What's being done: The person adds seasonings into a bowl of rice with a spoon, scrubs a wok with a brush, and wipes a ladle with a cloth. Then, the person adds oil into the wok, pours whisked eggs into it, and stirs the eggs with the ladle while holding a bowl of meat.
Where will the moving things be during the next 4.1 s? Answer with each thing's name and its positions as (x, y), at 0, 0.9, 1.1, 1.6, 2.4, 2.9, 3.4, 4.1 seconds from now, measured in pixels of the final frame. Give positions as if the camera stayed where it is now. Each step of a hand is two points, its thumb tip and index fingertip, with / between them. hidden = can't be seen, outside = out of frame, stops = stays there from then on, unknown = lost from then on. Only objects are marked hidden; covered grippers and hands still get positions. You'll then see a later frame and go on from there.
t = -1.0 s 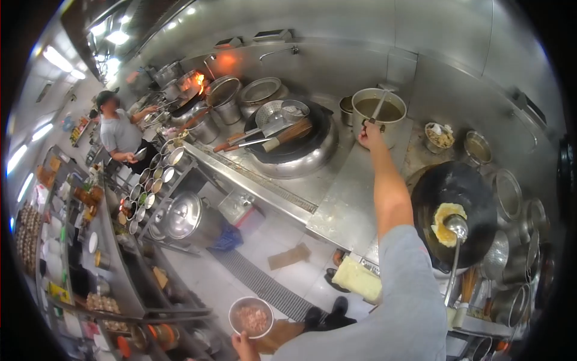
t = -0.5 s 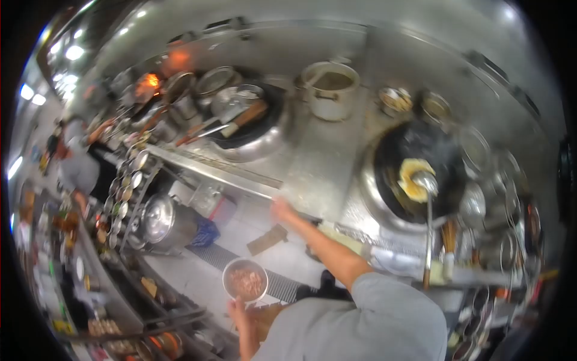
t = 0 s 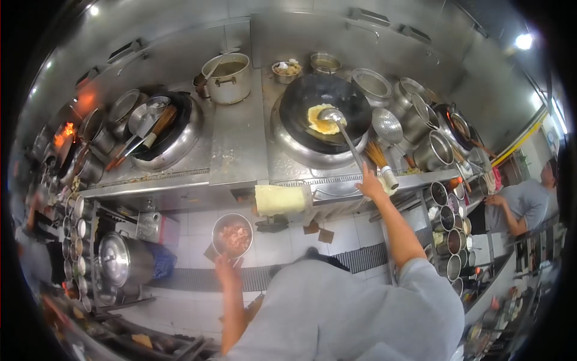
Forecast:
metal bowl of raw meat: (233, 236) (231, 262) (235, 256) (242, 253) (253, 254) (258, 254) (263, 248) (250, 263)
long steel wok ladle: (348, 140) (362, 129) (349, 128) (349, 122) (348, 131) (350, 131) (346, 124) (355, 135)
left hand: (225, 252)/(225, 250) (227, 278)/(227, 275) (230, 274)/(229, 272) (236, 273)/(235, 272) (245, 271)/(245, 275) (248, 271)/(248, 276) (252, 266)/(252, 271) (243, 281)/(245, 283)
right hand: (359, 175)/(365, 158) (377, 156)/(378, 141) (380, 155)/(376, 144) (375, 148)/(373, 137) (388, 153)/(381, 138) (384, 154)/(379, 139) (380, 152)/(376, 138) (392, 157)/(386, 143)

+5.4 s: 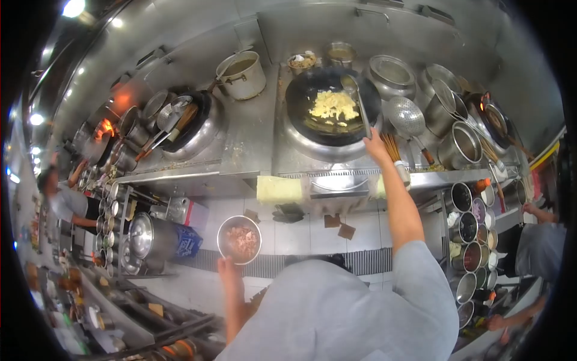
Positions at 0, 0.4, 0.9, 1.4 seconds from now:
metal bowl of raw meat: (239, 240) (245, 241) (244, 262) (242, 259)
long steel wok ladle: (362, 107) (347, 123) (337, 119) (342, 187)
black wok: (333, 105) (333, 105) (332, 107) (336, 161)
left hand: (230, 255)/(232, 255) (235, 258)/(235, 261) (232, 277)/(234, 278) (226, 267)/(226, 272)
right hand: (365, 134)/(368, 123) (359, 151)/(359, 145) (339, 123)/(337, 129) (342, 210)/(339, 215)

